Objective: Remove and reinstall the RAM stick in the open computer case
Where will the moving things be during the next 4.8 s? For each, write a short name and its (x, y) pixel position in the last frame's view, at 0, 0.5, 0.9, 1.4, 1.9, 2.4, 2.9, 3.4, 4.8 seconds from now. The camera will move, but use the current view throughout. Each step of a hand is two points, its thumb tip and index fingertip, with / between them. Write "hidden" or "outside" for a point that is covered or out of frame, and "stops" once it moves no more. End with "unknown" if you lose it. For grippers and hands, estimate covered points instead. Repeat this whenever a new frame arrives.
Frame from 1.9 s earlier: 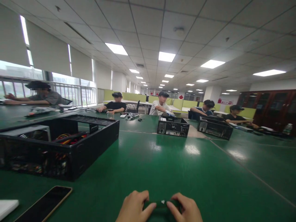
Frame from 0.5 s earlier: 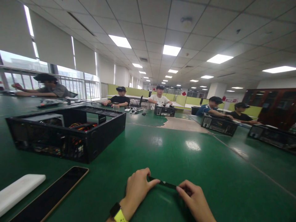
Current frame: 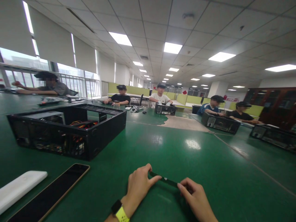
green RAM stick: (165, 179) (164, 180) (164, 179) (165, 184) (168, 186) (165, 181) (173, 174) (170, 179) (172, 178)
left hand: (159, 177)/(151, 174) (159, 176)/(151, 172) (159, 176)/(151, 171) (161, 180)/(150, 178) (163, 183)/(152, 183) (160, 176)/(152, 174) (156, 175)/(152, 177) (158, 179)/(156, 166) (161, 177)/(156, 179)
right hand: (178, 185)/(179, 193) (177, 187)/(179, 195) (176, 188)/(179, 196) (177, 189)/(183, 196) (178, 189)/(187, 197) (177, 189)/(182, 197) (184, 178)/(187, 193) (182, 181)/(186, 192) (187, 174)/(186, 187)

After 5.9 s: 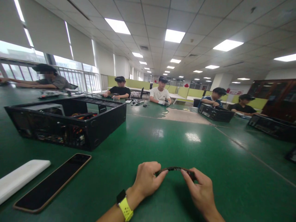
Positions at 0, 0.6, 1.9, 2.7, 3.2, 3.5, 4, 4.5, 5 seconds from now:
green RAM stick: (174, 169) (170, 167) (169, 171) (169, 173) (171, 178) (170, 178) (170, 178) (170, 176) (217, 134)
left hand: (166, 171)/(156, 178) (161, 168)/(158, 169) (163, 171)/(157, 170) (165, 175)/(159, 171) (170, 180)/(165, 175) (169, 178)/(162, 183) (169, 177)/(162, 184) (169, 175)/(163, 182) (159, 164)/(163, 164)
right hand: (183, 173)/(185, 182) (185, 168)/(182, 166) (181, 168)/(178, 176) (179, 173)/(175, 173) (176, 177)/(173, 179) (174, 177)/(176, 181) (173, 177)/(175, 182) (173, 176)/(175, 181) (219, 141)/(222, 141)

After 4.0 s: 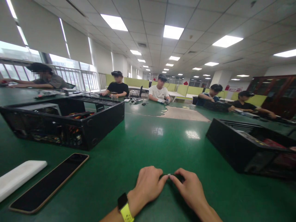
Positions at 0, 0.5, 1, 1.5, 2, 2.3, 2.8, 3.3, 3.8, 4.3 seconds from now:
green RAM stick: (169, 176) (168, 174) (215, 131) (226, 132) (204, 139) (185, 131) (174, 151) hidden hidden hidden
black computer case with red card: (252, 147) (252, 147) (252, 147) (230, 140) (220, 144) (199, 158) (176, 160) (176, 182) stops
left hand: (167, 175)/(160, 182) (167, 173)/(161, 180) (157, 162)/(161, 162) (153, 163)/(157, 169) (188, 144)/(195, 145) (207, 189)/(211, 174) (166, 194)/(160, 192) (176, 177)/(175, 176) (171, 179)/(172, 179) (165, 177)/(164, 172)
right hand: (171, 175)/(173, 179) (171, 174)/(174, 178) (218, 138)/(221, 137) (229, 134)/(233, 138) (213, 146)/(220, 157) (191, 135)/(195, 140) (182, 151)/(184, 154) (177, 174)/(177, 172) (179, 156)/(179, 162) (184, 163)/(185, 166)

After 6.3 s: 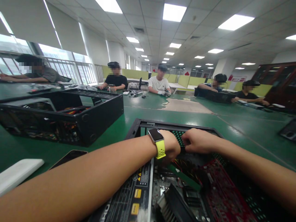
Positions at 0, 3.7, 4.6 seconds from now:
left hand: (160, 165)/(164, 163) (143, 125)/(140, 132) (156, 153)/(148, 156)

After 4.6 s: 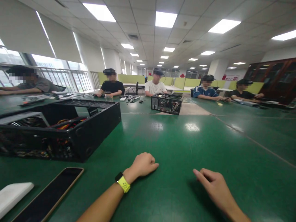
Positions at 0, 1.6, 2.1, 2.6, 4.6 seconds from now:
black computer case with teal fan: hidden (206, 155) (189, 157) stops
left hand: (157, 165)/(148, 168) (205, 124)/(196, 123) (180, 144)/(181, 142) (179, 141)/(178, 146) (179, 144)/(181, 144)
right hand: (195, 172)/(202, 184) (202, 169)/(198, 168) unknown

